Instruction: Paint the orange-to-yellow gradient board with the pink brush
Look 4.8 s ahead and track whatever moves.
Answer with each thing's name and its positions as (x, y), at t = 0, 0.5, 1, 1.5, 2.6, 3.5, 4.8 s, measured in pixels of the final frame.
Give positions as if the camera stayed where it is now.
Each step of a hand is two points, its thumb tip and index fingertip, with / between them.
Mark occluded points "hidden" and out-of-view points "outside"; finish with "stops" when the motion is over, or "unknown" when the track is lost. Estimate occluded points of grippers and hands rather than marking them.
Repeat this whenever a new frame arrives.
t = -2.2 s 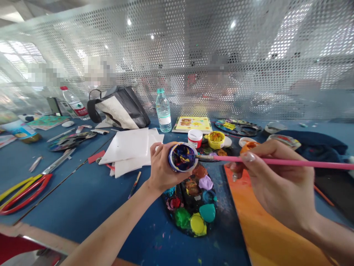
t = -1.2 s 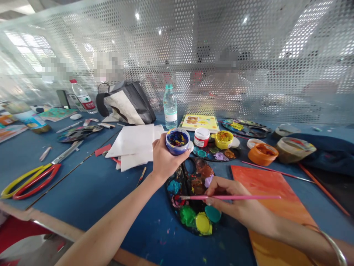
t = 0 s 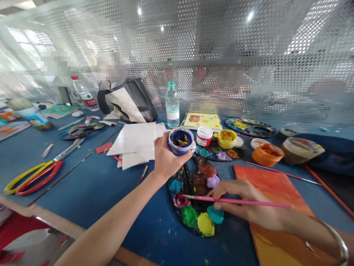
pink paintbrush: (235, 202) (239, 198) (250, 189) (292, 170) (194, 147) (193, 127) (209, 139)
blue paint jar: (181, 141) (181, 142) (179, 141) (172, 135) (158, 133) (159, 133) (179, 139)
white jar lid: (193, 146) (193, 146) (193, 146) (193, 146) (185, 146) (180, 127) (182, 134)
left hand: (191, 150)/(180, 136) (191, 150)/(180, 136) (190, 148)/(177, 136) (184, 142)/(170, 133) (171, 137)/(154, 131) (170, 138)/(154, 130) (186, 147)/(175, 134)
right hand: (212, 204)/(213, 206) (217, 201)/(217, 207) (221, 190)/(222, 194) (250, 158)/(238, 162) (192, 146)/(185, 146) (184, 139)/(179, 129) (193, 147)/(193, 138)

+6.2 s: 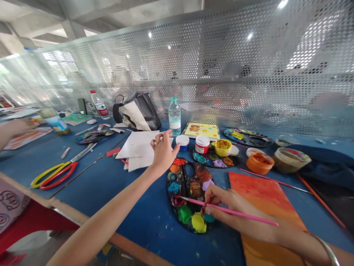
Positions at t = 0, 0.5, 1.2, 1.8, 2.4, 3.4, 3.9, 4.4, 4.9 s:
pink paintbrush: (226, 211) (226, 203) (228, 203) (216, 187) (227, 200) (239, 205) (226, 204) (235, 199) (231, 200)
left hand: (177, 145)/(172, 133) (170, 147)/(170, 141) (168, 147)/(168, 143) (166, 147)/(167, 144) stops
right hand: (205, 208)/(207, 208) (208, 205)/(213, 206) (207, 204)/(212, 209) (198, 189)/(207, 191) (209, 203)/(215, 207) stops

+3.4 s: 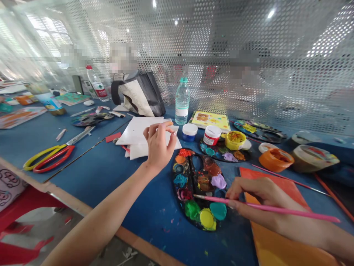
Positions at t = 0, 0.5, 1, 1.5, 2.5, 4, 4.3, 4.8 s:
pink paintbrush: (263, 208) (245, 205) (257, 200) (252, 201) (259, 203) (249, 208) (251, 207) (255, 207)

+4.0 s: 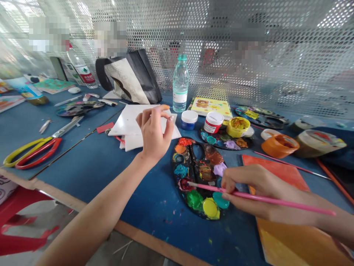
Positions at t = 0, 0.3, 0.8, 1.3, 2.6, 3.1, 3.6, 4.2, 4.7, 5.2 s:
pink paintbrush: (259, 199) (261, 197) (267, 197) (248, 168) (258, 192) (261, 190) (260, 188) (259, 187) (257, 189) (258, 186)
right hand: (228, 191)/(236, 201) (230, 192)/(239, 200) (229, 190)/(237, 199) (220, 169)/(231, 173) (225, 191)/(236, 197) (224, 187)/(237, 194) (224, 188)/(237, 197) (225, 188)/(237, 197) (225, 190)/(238, 201) (227, 186)/(241, 194)

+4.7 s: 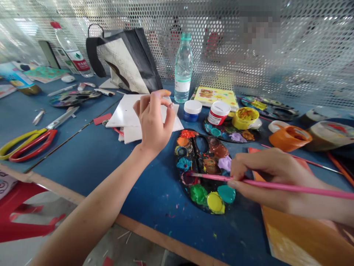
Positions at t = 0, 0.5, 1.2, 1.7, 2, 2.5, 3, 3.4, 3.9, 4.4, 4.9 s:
pink paintbrush: (271, 185) (272, 182) (269, 171) (268, 178) (268, 182) (267, 189) (266, 198) (267, 186) (268, 189) (268, 187) (267, 171)
right hand: (233, 185)/(247, 197) (235, 181)/(251, 190) (228, 171)/(243, 181) unknown

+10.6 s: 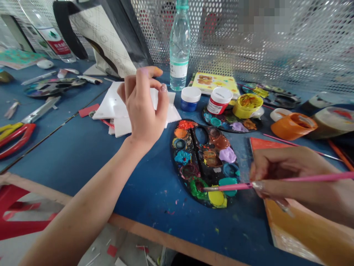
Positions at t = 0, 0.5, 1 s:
pink paintbrush: (277, 183) (275, 164) hidden
right hand: (246, 183)/(264, 190) (246, 171)/(264, 174) unknown

